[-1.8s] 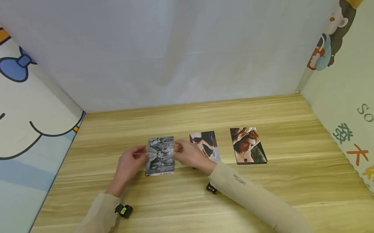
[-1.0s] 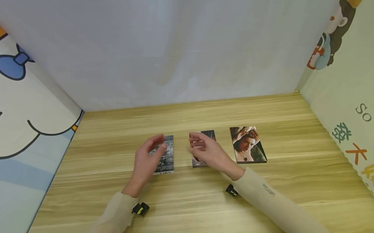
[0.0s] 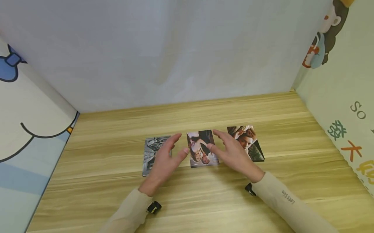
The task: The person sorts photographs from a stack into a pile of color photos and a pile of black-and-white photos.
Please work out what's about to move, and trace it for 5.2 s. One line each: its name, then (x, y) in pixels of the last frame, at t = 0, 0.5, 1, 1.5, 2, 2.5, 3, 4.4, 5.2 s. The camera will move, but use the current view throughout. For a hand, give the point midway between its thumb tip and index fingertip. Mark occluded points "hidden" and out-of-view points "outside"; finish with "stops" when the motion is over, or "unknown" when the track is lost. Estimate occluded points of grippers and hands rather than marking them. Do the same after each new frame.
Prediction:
color photo of an embracing couple: (202, 149) (202, 149) (202, 149) (202, 149) (202, 148) (203, 148) (203, 147) (205, 143) (209, 140)
left hand: (183, 139) (188, 141) (189, 141) (189, 144) (188, 143) (188, 143) (186, 142) (187, 144) (192, 141)
right hand: (207, 136) (209, 137) (210, 140) (209, 141) (209, 142) (209, 142) (210, 142) (214, 137) (220, 134)

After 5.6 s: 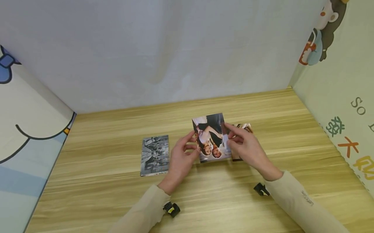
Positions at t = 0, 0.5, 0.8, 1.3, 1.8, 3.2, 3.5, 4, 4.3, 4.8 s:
color photo of an embracing couple: (212, 138) (218, 137) (223, 138) (229, 138) (234, 137) (245, 136) (246, 136) (245, 137) stops
left hand: (194, 139) (200, 138) (203, 138) (210, 138) (215, 137) (225, 137) (226, 137) (225, 139) stops
right hand: (222, 133) (229, 132) (233, 133) (238, 133) (244, 132) (253, 130) (254, 131) (253, 132) (252, 132) (250, 133)

